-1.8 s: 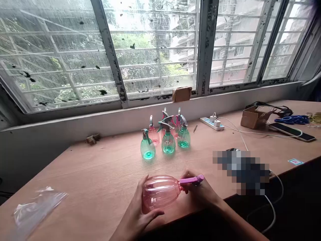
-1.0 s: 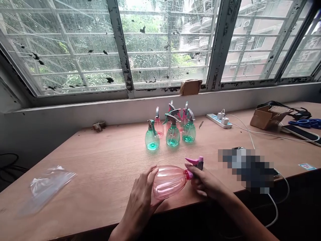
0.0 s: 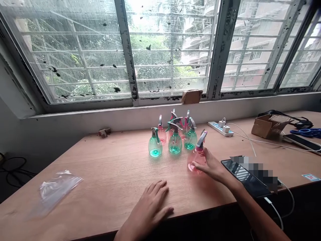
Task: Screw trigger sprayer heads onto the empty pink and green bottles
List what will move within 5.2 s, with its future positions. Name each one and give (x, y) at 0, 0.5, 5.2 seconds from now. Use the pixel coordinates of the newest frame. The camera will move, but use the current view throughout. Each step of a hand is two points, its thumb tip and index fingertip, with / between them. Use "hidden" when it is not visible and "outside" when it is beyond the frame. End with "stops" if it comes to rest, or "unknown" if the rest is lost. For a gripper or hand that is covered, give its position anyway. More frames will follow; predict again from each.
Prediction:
pink bottle: (197, 161) (193, 152) hidden
pink and grey sprayer head: (201, 140) (196, 134) hidden
right hand: (194, 163)/(197, 152) (194, 162)/(209, 142) unknown

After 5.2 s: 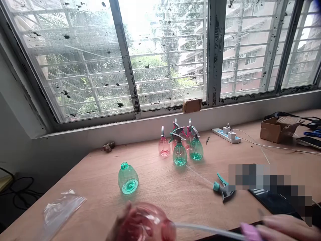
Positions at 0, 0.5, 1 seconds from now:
pink bottle: hidden (110, 193) (113, 186)

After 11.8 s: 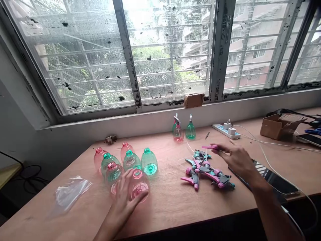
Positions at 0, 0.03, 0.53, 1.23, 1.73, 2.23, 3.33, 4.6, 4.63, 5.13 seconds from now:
pink bottle: (138, 185) (138, 184) (132, 170) (127, 165) stops
pink bottle: (179, 135) (179, 135) (179, 135) (163, 138) (190, 217) (169, 216) (151, 147) stops
green bottle: (191, 132) (191, 132) (191, 132) (191, 132) (191, 132) (191, 132) (189, 132) (157, 187) (157, 180) (154, 161)
pink and grey sprayer head: (177, 120) (177, 120) (177, 120) (171, 124) (195, 182) (254, 173) hidden hidden hidden hidden
teal and grey sprayer head: (191, 118) (191, 118) (191, 118) (191, 118) (191, 118) (191, 118) (189, 119) (214, 150) (205, 151) hidden
left hand: (143, 187)/(136, 170) (140, 184)/(134, 169) (136, 172)/(127, 159) (150, 184)/(144, 170) (186, 236)/(186, 216) (170, 215)/(162, 192) (159, 176)/(155, 158) (160, 195)/(154, 174) (159, 186)/(152, 170) (155, 166)/(151, 150)
right hand: (214, 148)/(208, 145) (210, 149)/(204, 147) (181, 148)/(181, 136) (168, 130)/(167, 122) (197, 189)/(191, 155) (257, 174)/(243, 168) (183, 123)/(184, 120) (210, 154)/(205, 146) (210, 154)/(205, 146) (182, 143)/(182, 139)

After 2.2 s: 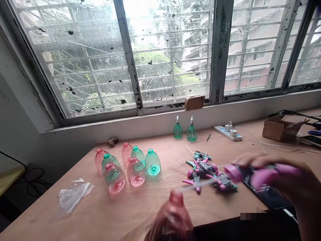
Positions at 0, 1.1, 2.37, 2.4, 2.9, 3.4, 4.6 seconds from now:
pink bottle: (172, 220) (153, 149) stops
green bottle: (192, 133) (191, 134) (159, 190) (159, 183) (155, 163) (159, 164) (159, 164)
green bottle: (178, 131) (178, 131) (178, 131) (178, 131) (178, 131) (174, 132) (133, 195)
teal and grey sprayer head: (192, 120) (190, 122) (216, 152) (206, 154) hidden hidden hidden
teal and grey sprayer head: (178, 119) (178, 119) (178, 119) (178, 119) (178, 119) (172, 121) (195, 153)
left hand: (172, 219)/(164, 194) (161, 178)/(157, 161) (162, 198)/(156, 177) (161, 189)/(154, 173) (157, 169)/(153, 152) (154, 186)/(154, 173) (136, 203)/(120, 185)
right hand: (259, 177)/(245, 170) (185, 125)/(185, 122) (212, 157)/(207, 148) (212, 157)/(207, 148) (183, 145)/(183, 142) (170, 124)/(171, 121) (204, 158)/(200, 152)

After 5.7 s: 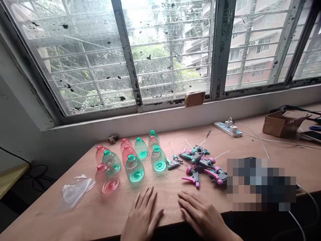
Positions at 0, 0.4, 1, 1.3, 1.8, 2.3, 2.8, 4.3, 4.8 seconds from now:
green bottle: (159, 161) (159, 161) (159, 161) (159, 161) (159, 161) (159, 158) (160, 179) (164, 186) (169, 188)
teal and grey sprayer head: (189, 157) (189, 157) (189, 157) (189, 157) (189, 157) (189, 157) (196, 153) (215, 144) (224, 145)
left hand: (160, 210)/(160, 190) (160, 210)/(160, 191) (158, 210)/(159, 191) (158, 210)/(159, 192) (158, 212)/(159, 192) (164, 160)/(152, 146) (164, 183)/(155, 166) (164, 197)/(157, 174) (169, 203)/(162, 177)
right hand: (185, 210)/(176, 202) (186, 210)/(176, 203) (186, 210)/(177, 203) (186, 210)/(177, 203) (187, 211)/(178, 204) (205, 163)/(188, 151) (210, 161)/(192, 151) (215, 143)/(213, 146) (223, 142)/(221, 143)

